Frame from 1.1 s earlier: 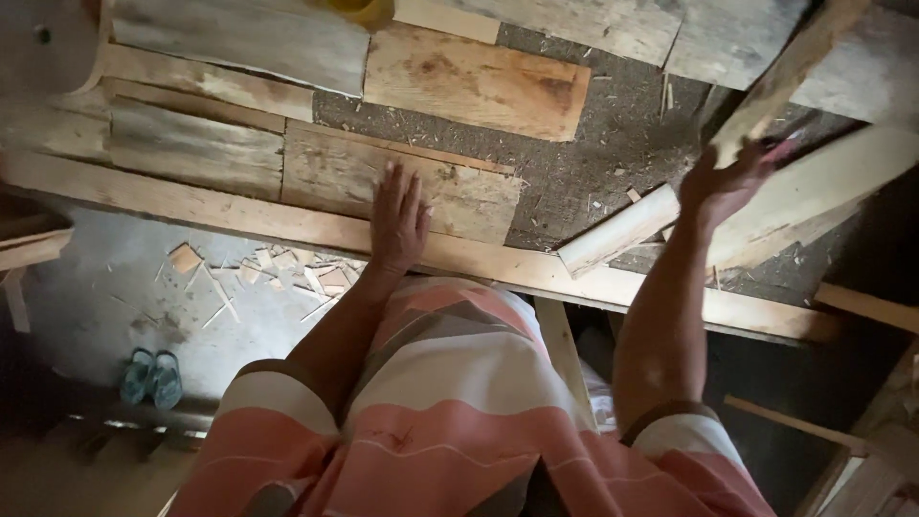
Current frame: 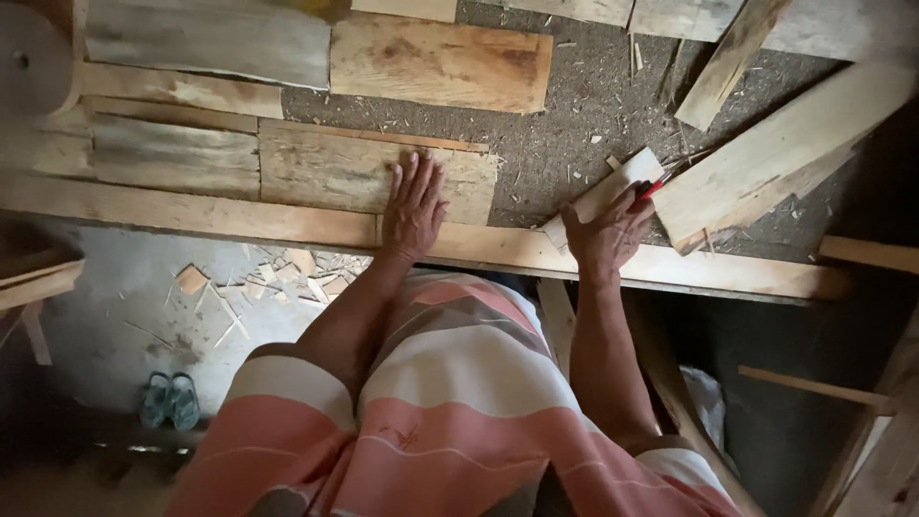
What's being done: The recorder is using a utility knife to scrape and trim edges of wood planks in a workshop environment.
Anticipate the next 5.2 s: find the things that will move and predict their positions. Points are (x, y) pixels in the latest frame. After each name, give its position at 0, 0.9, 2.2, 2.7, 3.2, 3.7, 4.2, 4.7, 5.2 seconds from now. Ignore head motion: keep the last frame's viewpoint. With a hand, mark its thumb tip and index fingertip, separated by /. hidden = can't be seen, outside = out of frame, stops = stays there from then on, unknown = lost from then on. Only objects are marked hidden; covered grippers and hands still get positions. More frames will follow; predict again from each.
red utility knife: (653, 188) (549, 179) (524, 220) (583, 217) (783, 107) (770, 79) (638, 196) (515, 252) (513, 255)
long narrow brownish wood strip: (732, 60) (732, 60) (732, 60) (732, 60) (732, 60) (758, 2) (621, 112) (477, 187) (481, 194)
short pale wood piece: (603, 197) (510, 164) (475, 173) (553, 156) (639, 152) (728, 149) stops
left hand: (449, 203)/(439, 161) (452, 192)/(457, 156) (445, 178)/(449, 144) (456, 180)/(456, 142) (455, 189)/(459, 151) (450, 194)/(455, 159) (455, 179)/(458, 147) (466, 189)/(460, 147) (480, 199)/(478, 158)
right hand: (562, 207)/(637, 188) (497, 199)/(526, 177) (468, 244)/(493, 224) (558, 222)/(555, 219) (728, 119)/(747, 114) (696, 82)/(724, 89) (566, 199)/(612, 182) (460, 270)/(494, 246) (458, 273)/(493, 249)

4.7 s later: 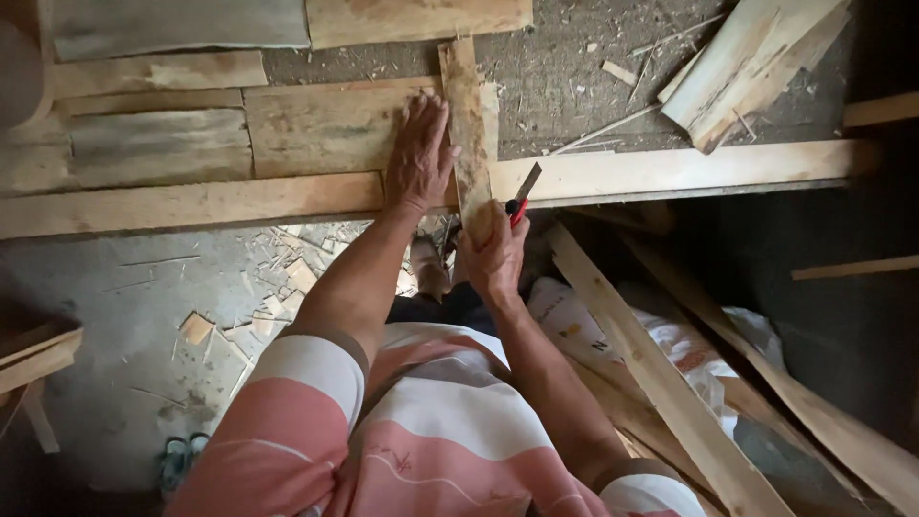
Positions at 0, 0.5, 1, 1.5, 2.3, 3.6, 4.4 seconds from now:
red utility knife: (521, 203) (520, 208) (513, 205) (511, 201) (522, 207) (588, 68) (446, 24)
long narrow brownish wood strip: (468, 136) (474, 144) (472, 144) (471, 139) (475, 137) (607, 26) (585, 26)
left hand: (457, 146)/(442, 100) (474, 153)/(463, 111) (472, 156)/(464, 111) (472, 153)/(463, 109) (468, 148)/(453, 100) (381, 102)/(347, 68) (374, 95)/(340, 61)
right hand: (466, 236)/(498, 201) (465, 240)/(497, 205) (461, 240)/(488, 207) (461, 239)/(488, 207) (469, 238)/(496, 208) (551, 100)/(563, 81) (445, 57)/(434, 55)

